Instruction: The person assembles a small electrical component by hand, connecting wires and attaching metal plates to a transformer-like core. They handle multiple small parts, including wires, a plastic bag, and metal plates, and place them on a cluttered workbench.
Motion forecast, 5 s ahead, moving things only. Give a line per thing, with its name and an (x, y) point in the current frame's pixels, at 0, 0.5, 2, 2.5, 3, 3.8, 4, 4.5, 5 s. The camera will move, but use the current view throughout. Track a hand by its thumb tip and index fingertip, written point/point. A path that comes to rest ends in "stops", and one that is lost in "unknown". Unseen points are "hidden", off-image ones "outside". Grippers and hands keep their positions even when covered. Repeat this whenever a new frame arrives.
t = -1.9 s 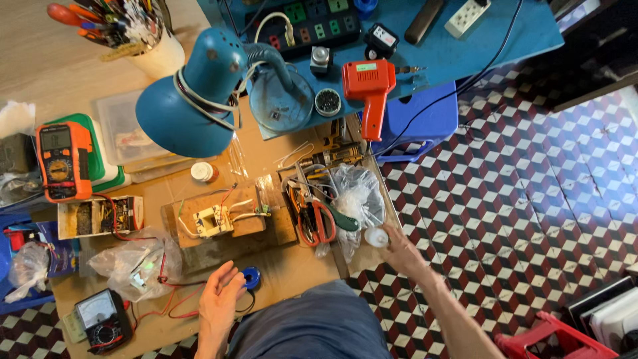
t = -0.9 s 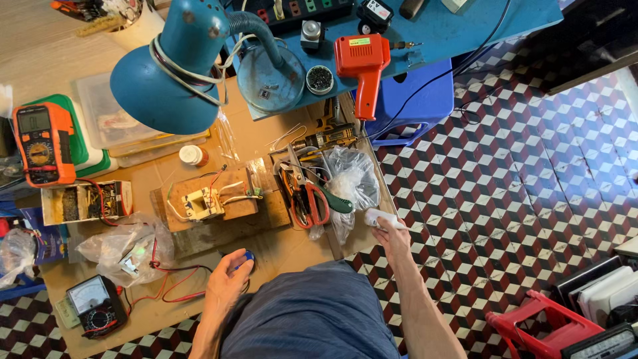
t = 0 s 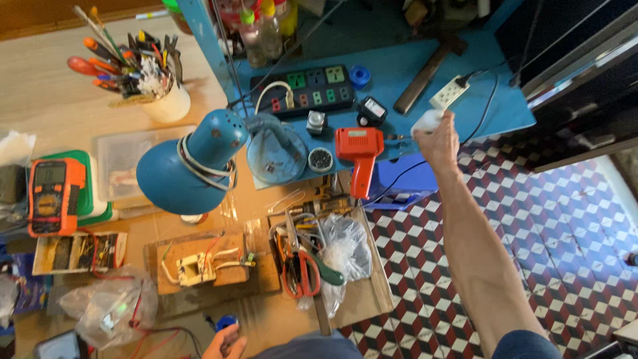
clear plastic bag of metal plates: (346, 246) (342, 243) (253, 353) outside outside (231, 293) (236, 318) (250, 322) (241, 327)
transformer coil bobbin with wires: (195, 268) (195, 268) (195, 268) (193, 269) (191, 269) (152, 268) (161, 265) (167, 264) (168, 264)
small brown rectangular block: (225, 261) (225, 261) (225, 261) (201, 260) (200, 261) (162, 261) (169, 259) (175, 257) (176, 258)
flat stained wooden board: (217, 293) (217, 293) (217, 293) (217, 293) (217, 293) (217, 293) (217, 293) (217, 293) (221, 280)
left hand: (250, 326)/(239, 310) (251, 333)/(244, 317) (126, 341)/(126, 327) (176, 300)/(166, 249) (190, 279)/(185, 236) (161, 260)/(163, 240) (166, 260)/(166, 245) (212, 278)/(214, 270) (210, 273)/(204, 268)
right hand: (414, 130)/(444, 108) (347, 267)/(350, 251) outside outside outside (227, 313)/(233, 307) (235, 327)/(243, 323) (250, 347)/(252, 337) (224, 255)/(233, 247)

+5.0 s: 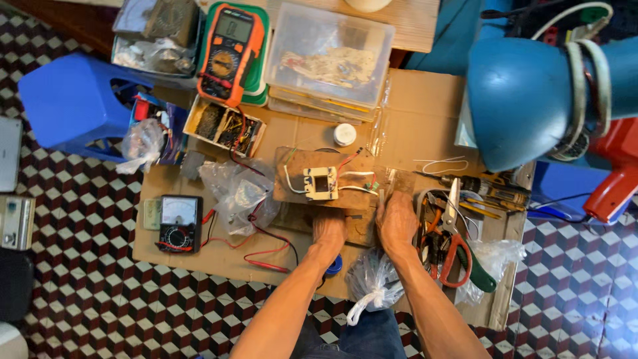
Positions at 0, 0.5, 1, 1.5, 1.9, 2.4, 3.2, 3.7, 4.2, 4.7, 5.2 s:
clear plastic bag of metal plates: (374, 280) (374, 280) (374, 280) (374, 280) (370, 283) (364, 231) (381, 229) (386, 227) (382, 219) (383, 222) (392, 224)
flat stained wooden board: (357, 221) (329, 225) (316, 226) stops
clear plastic bag of small parts: (240, 194) (240, 194) (228, 194) (230, 196) (239, 200) stops
left hand: (354, 211)/(347, 202) (316, 222)/(312, 220) (202, 194)/(199, 195) (212, 224)/(208, 208) (285, 272)/(287, 247) (342, 288)/(343, 253) (381, 248)/(377, 246) (374, 253)/(369, 236) (372, 251)/(369, 239) (368, 247)/(366, 239) (365, 249)/(362, 245)
right hand: (380, 200)/(392, 196) (353, 230)/(355, 224) (223, 213)/(225, 209) (285, 251)/(289, 237) (381, 290)/(390, 282) (370, 241)/(378, 233) (390, 257)/(387, 232) (404, 255)/(402, 248) (388, 243)/(390, 243) (405, 230)/(406, 237) (443, 225)/(437, 232)

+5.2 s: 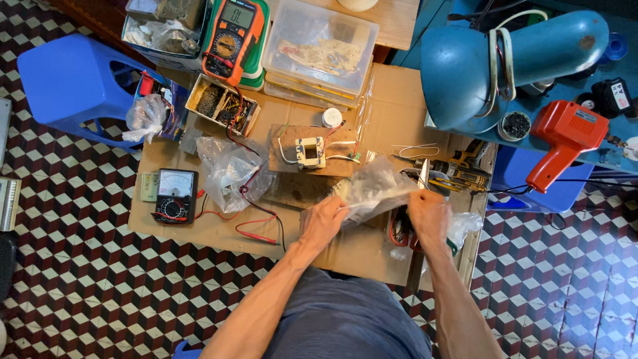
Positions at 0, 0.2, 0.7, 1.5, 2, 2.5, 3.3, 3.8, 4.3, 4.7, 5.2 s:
clear plastic bag of metal plates: (370, 192) (365, 188) (370, 195) (363, 201) (367, 199) (369, 200) (368, 203) (365, 205) (361, 209) (362, 210) (374, 207)
left hand: (345, 209)/(343, 207) (356, 214)/(354, 209) (318, 235)/(314, 228) (337, 231)/(339, 221) (338, 237)/(332, 182) (348, 225)/(340, 183) (347, 224)/(338, 186) (340, 228)/(329, 188) (338, 227)/(324, 188) (339, 233)/(329, 199) (345, 200)/(348, 196)
right hand: (412, 193)/(407, 200) (389, 197)/(391, 202) (443, 192)/(437, 194) (381, 170)/(371, 140) (389, 183)/(391, 168) (359, 195)/(358, 172) (354, 193)/(366, 179) (338, 192)/(338, 195) (349, 197)/(353, 188) (374, 211)/(378, 207) (391, 216)/(389, 207)

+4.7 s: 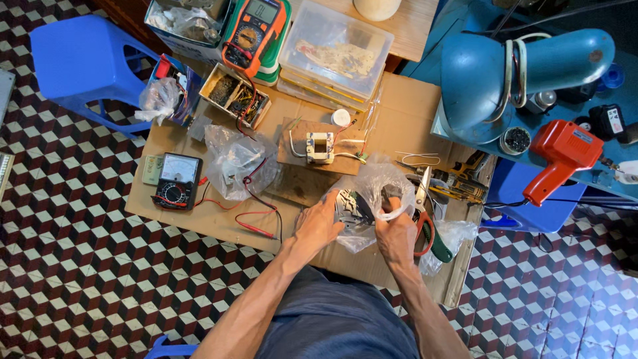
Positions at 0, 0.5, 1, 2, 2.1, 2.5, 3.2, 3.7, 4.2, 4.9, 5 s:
stack of thin metal plates: hidden (377, 207) (376, 206) (371, 203) (371, 204) (374, 197) (377, 240) (358, 218) (370, 129) (376, 79) (369, 77)
small green component with thin wires: hidden (356, 196) (346, 195) (288, 58) (304, 41) (335, 39) (332, 63) stops
left hand: (341, 228)/(334, 193) (349, 197)/(351, 194) (346, 205)/(353, 195) (292, 58)/(293, 71) (307, 45)/(309, 57) (338, 28)/(335, 25) (331, 207)/(335, 196) (330, 184)/(356, 182) (309, 38)/(310, 37) (343, 28)/(332, 13) (341, 29)/(330, 13)
right hand: (378, 208)/(381, 205) (392, 215)/(391, 207) (387, 212)/(393, 200) (383, 196)/(386, 185) (386, 201)/(389, 193) (379, 209)/(384, 188) (394, 242)/(398, 238) (377, 211)/(377, 192) (378, 120)/(384, 102) (379, 64)/(384, 60) (373, 64)/(377, 61)

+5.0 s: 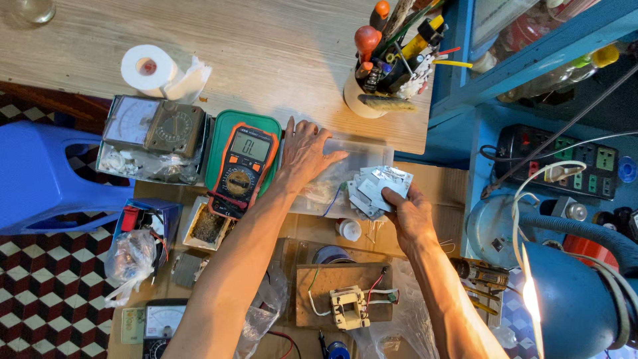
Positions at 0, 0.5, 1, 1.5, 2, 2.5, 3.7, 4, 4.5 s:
transformer coil bobbin with wires: (349, 307) (349, 307) (349, 307) (349, 307) (349, 307) (342, 325) outside stops
stack of thin metal plates: (379, 190) (366, 191) (360, 188) stops
E-shaped metal plate: hidden (378, 181) (420, 233) outside outside (354, 348) outside outside (344, 357)
left hand: (346, 157)/(329, 135) (365, 218)/(360, 176) (357, 217)/(354, 182) outside outside/(314, 358) outside outside outside/(293, 358) outside/(291, 357)
right hand: (388, 192)/(390, 182) (384, 190)/(390, 194) (429, 243)/(425, 244) outside outside outside/(373, 354) outside outside outside

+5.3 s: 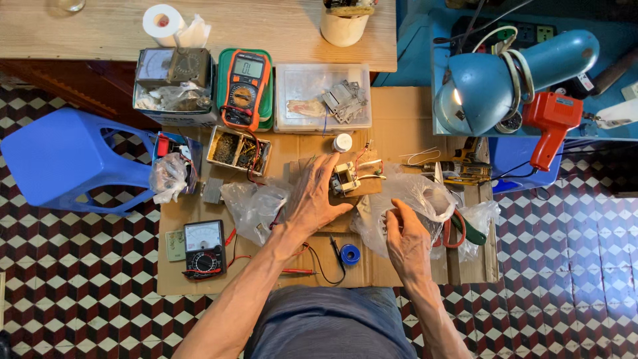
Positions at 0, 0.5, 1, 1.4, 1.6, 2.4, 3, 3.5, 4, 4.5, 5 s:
transformer coil bobbin with wires: (345, 177) (348, 177) (350, 175) (352, 176) (359, 168) (305, 174) (290, 160) (287, 164) (284, 165) (280, 167) (286, 163)
E-shaped metal plate: (336, 182) (341, 181) hidden hidden hidden (296, 177) (282, 164) (281, 169) (277, 170) (273, 172) (280, 168)
E-shaped metal plate: hidden hidden hidden hidden hidden hidden hidden hidden (331, 95) (335, 91) (360, 138)
left hand: (350, 209)/(335, 151) (354, 199)/(345, 147) (356, 192)/(344, 157) (352, 187)/(345, 163) (361, 181)/(352, 169) (293, 177)/(302, 167) (275, 165)/(283, 159) (271, 172)/(274, 156) (267, 173)/(275, 160) (263, 174)/(272, 162) (267, 168)/(278, 157)
right hand: (391, 216)/(395, 201) (374, 237)/(377, 223) (373, 238)/(376, 224) (374, 238)/(377, 223) (379, 238)/(382, 225) (345, 107)/(356, 93) (332, 108)/(343, 81) (334, 113)/(338, 90) (333, 111)/(341, 87) (332, 100)/(342, 86) (383, 119)/(378, 114)

